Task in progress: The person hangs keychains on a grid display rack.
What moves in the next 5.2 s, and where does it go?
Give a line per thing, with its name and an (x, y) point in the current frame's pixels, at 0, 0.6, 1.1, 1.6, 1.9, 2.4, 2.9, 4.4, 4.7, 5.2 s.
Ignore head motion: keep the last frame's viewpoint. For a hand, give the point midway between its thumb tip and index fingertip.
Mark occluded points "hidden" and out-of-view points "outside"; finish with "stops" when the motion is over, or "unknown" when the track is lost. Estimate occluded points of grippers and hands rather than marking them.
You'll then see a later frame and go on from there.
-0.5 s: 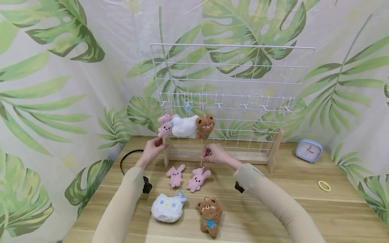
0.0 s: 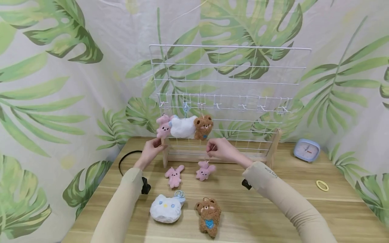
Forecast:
pink bunny plush keychain: (204, 172) (214, 160) (217, 144) (215, 132) (217, 130) stops
right hand: (201, 153) (211, 139) (215, 120) (213, 106) (213, 105) (213, 105) (214, 106) (172, 162) (170, 165) (171, 168)

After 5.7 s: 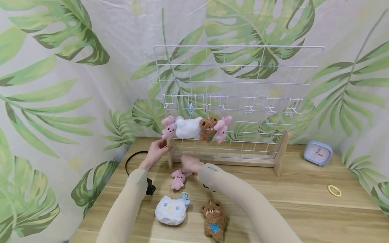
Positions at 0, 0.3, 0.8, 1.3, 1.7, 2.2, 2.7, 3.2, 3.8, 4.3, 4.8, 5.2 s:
pink bunny plush keychain: (178, 180) (178, 180) (179, 181) (180, 181) (183, 182) (191, 177) (216, 171) (238, 153) (248, 136) (248, 132) (246, 132) (245, 132)
right hand: (178, 169) (178, 166) (181, 160) (183, 161) (188, 162) (190, 158) (207, 150) (229, 130) (244, 109) (245, 106) stops

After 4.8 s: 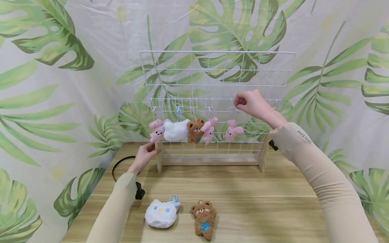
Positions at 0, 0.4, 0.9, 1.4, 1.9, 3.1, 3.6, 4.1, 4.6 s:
brown bear plush keychain: (204, 219) (204, 219) (204, 219) (204, 219) (204, 219) (206, 220) (207, 219) (210, 215) (217, 191)
right hand: (228, 106) (231, 105) (234, 115) (219, 155) (202, 189) (196, 196) (199, 188) (203, 184) (212, 173)

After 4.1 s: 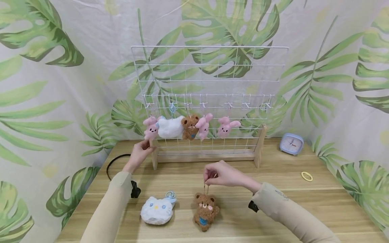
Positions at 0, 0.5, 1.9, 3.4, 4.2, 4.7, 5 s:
brown bear plush keychain: (205, 211) (213, 187) (246, 126) stops
right hand: (199, 181) (207, 170) (244, 104) (246, 109) (202, 165) (177, 187) (172, 189)

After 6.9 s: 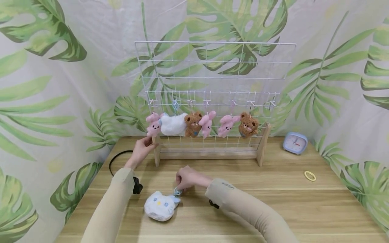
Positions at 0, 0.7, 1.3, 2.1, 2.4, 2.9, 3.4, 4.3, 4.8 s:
white cat plush keychain: (160, 207) (166, 199) (186, 183) (233, 167) (252, 158) (276, 144) (281, 134) (273, 128) (270, 127)
right hand: (173, 187) (169, 176) (178, 168) (230, 146) (250, 138) (277, 122) (281, 110) (271, 105) (267, 103)

